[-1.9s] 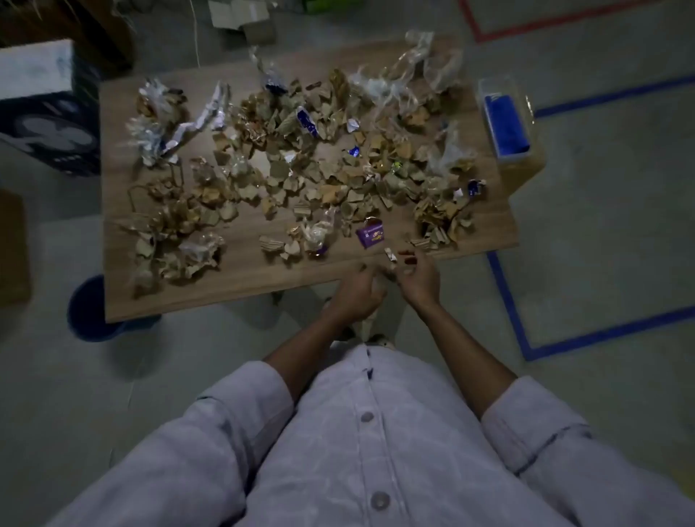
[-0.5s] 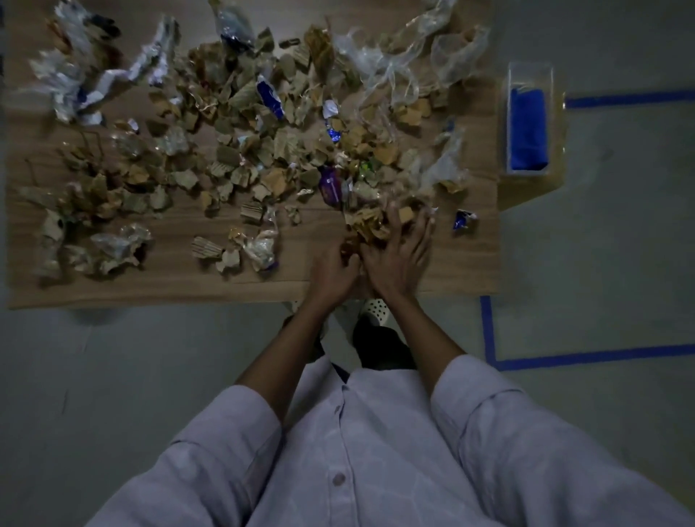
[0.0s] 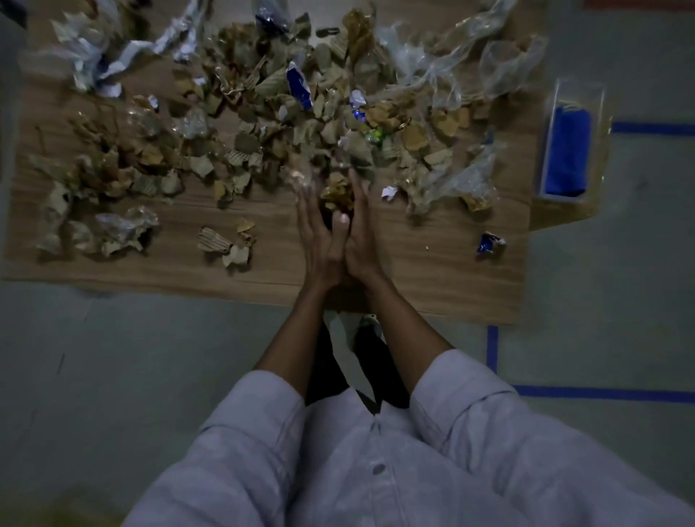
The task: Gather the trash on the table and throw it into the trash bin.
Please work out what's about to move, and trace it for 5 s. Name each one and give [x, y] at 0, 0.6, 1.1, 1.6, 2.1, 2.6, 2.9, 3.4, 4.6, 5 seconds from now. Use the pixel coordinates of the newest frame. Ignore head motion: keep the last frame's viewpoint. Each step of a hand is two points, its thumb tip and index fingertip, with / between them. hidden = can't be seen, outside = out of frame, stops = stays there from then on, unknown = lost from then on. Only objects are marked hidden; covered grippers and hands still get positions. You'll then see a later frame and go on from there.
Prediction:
crumpled brown tape clump: [362, 217] [333, 192] [333, 192] [333, 192] hidden hidden hidden hidden hidden hidden
small blue foil wrapper: [490, 243] [490, 243] [476, 235] [376, 218] [346, 110] stops
clear plastic piece with scraps: [462, 183] [462, 183] [462, 183] [462, 183] [462, 183] [414, 177] [382, 188] [305, 131] [316, 163] [316, 163]
bunch of clear plastic wrap: [456, 60] [456, 60] [456, 60] [456, 60] [456, 60] [456, 60] [456, 60] [456, 60] [462, 54] [441, 87]

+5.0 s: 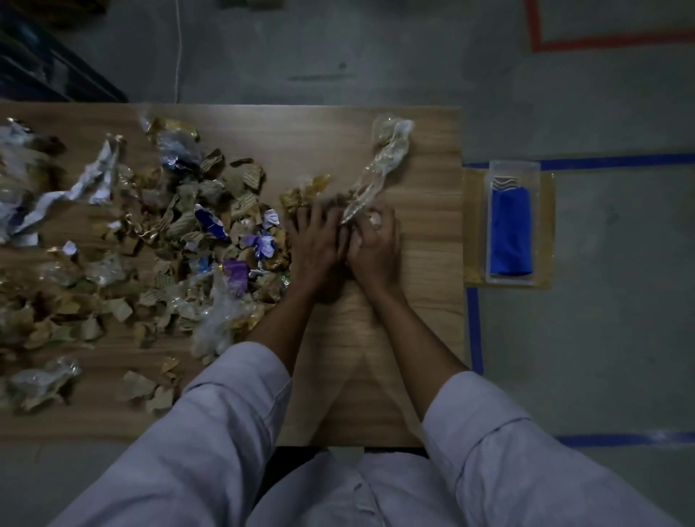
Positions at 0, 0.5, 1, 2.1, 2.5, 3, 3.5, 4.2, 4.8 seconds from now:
pile of cardboard scraps and wrappers: [206, 244] [206, 244] [211, 232] [223, 254] [200, 261] [196, 257] [173, 277] [165, 284] [169, 278]
bunch of clear plastic wrap: [358, 206] [217, 267] [203, 268] [201, 277] [201, 277] [201, 277] [191, 276] [180, 285] [180, 285]
few corrugated cardboard scraps: [148, 389] [148, 389] [148, 389] [148, 389] [148, 389] [160, 367] [132, 317] hidden hidden
left hand: [340, 224]/[333, 212] [177, 267]/[199, 257] [186, 286]/[174, 274] [257, 368]/[263, 328] [188, 395]/[189, 363] [172, 387]/[168, 364] [141, 341]/[147, 304] [211, 431]/[226, 405] [194, 393]/[206, 356]
right hand: [357, 232]/[353, 217] [209, 283]/[236, 261] [199, 290]/[217, 271] [285, 304]/[303, 283] [271, 316]/[272, 302] [193, 363]/[181, 343] [251, 353]/[232, 350] [250, 394]/[278, 345] [231, 358]/[229, 324]

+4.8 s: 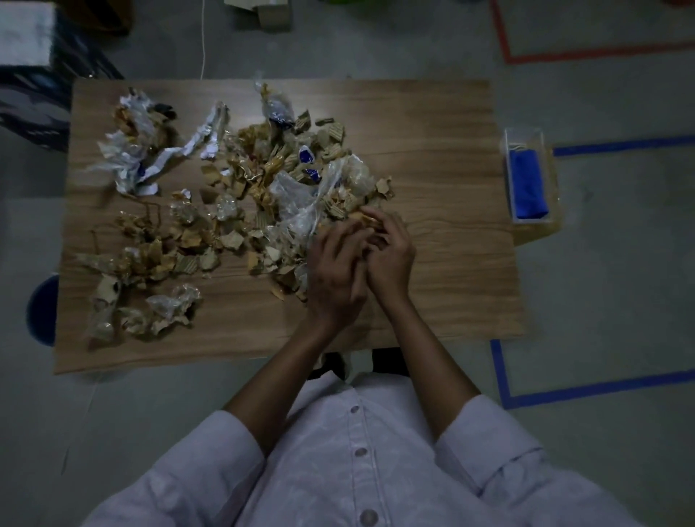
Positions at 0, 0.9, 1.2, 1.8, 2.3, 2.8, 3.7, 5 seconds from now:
bunch of tape, cardboard and plastic: [143, 288] [143, 288] [143, 288] [143, 288] [143, 288] [143, 288] [173, 260] [228, 223]
left hand: [356, 254]/[360, 229] [349, 249]/[336, 210] [325, 243]/[302, 209] [272, 266]/[257, 242] [249, 312]/[244, 299] [189, 364]/[173, 342] [187, 290]/[175, 277] [226, 219]/[239, 224]
right hand: [370, 238]/[366, 214] [382, 249]/[384, 235] [359, 218]/[355, 206] [319, 267]/[305, 256] [285, 323]/[273, 316] [235, 370]/[221, 362] [192, 311]/[201, 294] [233, 228]/[247, 215]

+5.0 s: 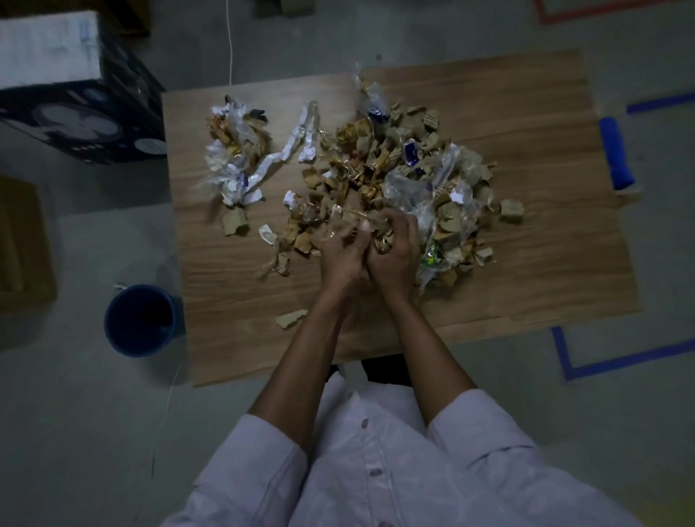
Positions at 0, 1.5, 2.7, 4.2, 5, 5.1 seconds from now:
pile of cardboard scraps and wrappers: [402, 185] [403, 192] [404, 198] [393, 198] [399, 199] [400, 197]
bunch of clear plastic wrap: [426, 187] [426, 187] [426, 187] [465, 163] hidden hidden
bunch of tape, cardboard and plastic: [358, 226] [383, 225] [376, 251] hidden hidden hidden
left hand: [367, 223]/[371, 226] [403, 239]/[392, 224] [372, 267]/[352, 237] [487, 208]/[480, 171] [443, 190]/[435, 179] [446, 188]/[436, 177]
right hand: [371, 231]/[383, 216] [405, 260]/[401, 230] [371, 299]/[385, 273] [486, 204]/[497, 195] [463, 189]/[460, 185] [483, 171]/[487, 168]

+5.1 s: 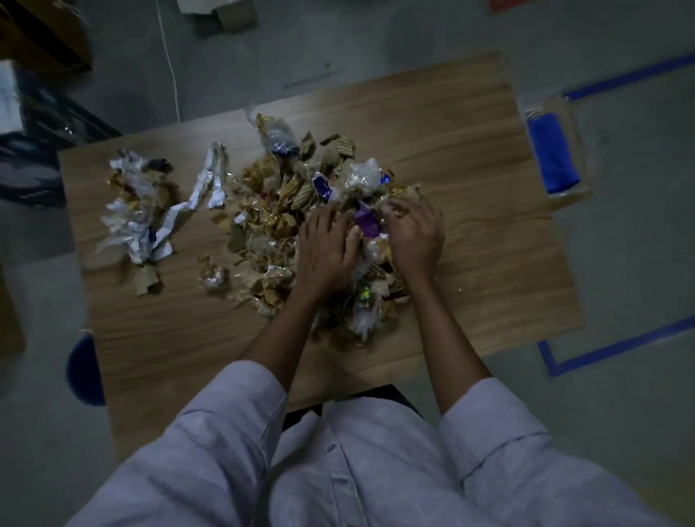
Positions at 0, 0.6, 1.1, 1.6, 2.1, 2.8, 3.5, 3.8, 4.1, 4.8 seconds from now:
pile of cardboard scraps and wrappers: [320, 234] [312, 236] [319, 241] [309, 239] [307, 250] [303, 254] [297, 257] [304, 262] [304, 267] [307, 269]
clear bag with blue wrapper: [277, 135] [277, 135] [277, 135] [277, 135] [277, 135] [277, 135] [277, 135] [272, 168] [308, 168] [313, 229]
left hand: [352, 228]/[348, 214] [351, 222]/[334, 190] [334, 234]/[330, 215] [328, 230]/[314, 207] [314, 219]/[268, 192] [314, 250]/[295, 219] [278, 239]/[243, 223] [277, 238]/[236, 226] [268, 238]/[239, 222] [281, 257]/[276, 235]
right hand: [387, 208]/[394, 203] [361, 196]/[366, 191] [342, 251]/[343, 231] [341, 183]/[342, 172] [291, 181]/[303, 161] [309, 247]/[307, 225] [233, 193]/[246, 139] [240, 209]/[246, 184] [268, 194]/[275, 153] [289, 262]/[290, 225]

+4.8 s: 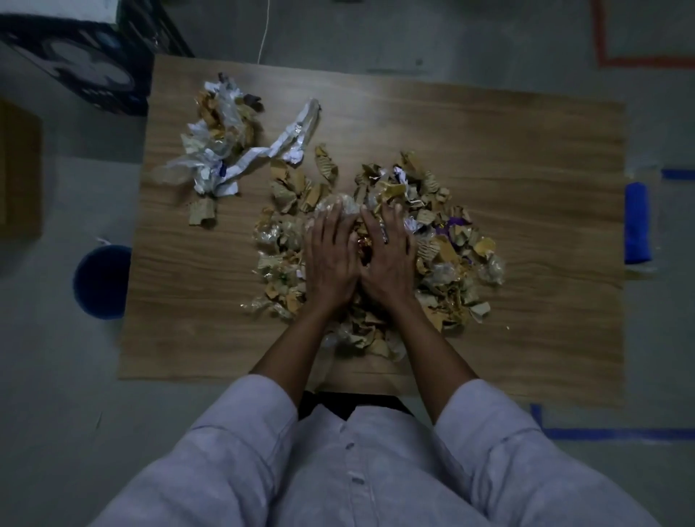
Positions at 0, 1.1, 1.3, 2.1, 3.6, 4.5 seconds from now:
pile of cardboard scraps and wrappers: [369, 255] [366, 251] [366, 251] [366, 251] [378, 265] [357, 263]
clear bag with blue wrapper: [386, 217] [406, 217] stops
bunch of white paper and tape: [219, 139] [219, 139] [219, 139] [242, 157] [338, 258] [109, 309]
left hand: [350, 235]/[349, 211] [264, 174]/[215, 133] [263, 140]/[216, 92] [274, 161]/[276, 174] [345, 240]/[339, 208] [226, 233]/[208, 211]
right hand: [354, 242]/[367, 206] [274, 177]/[297, 137] [275, 170]/[301, 135] [256, 204]/[272, 160] [334, 264]/[357, 213] [259, 269]/[251, 255]

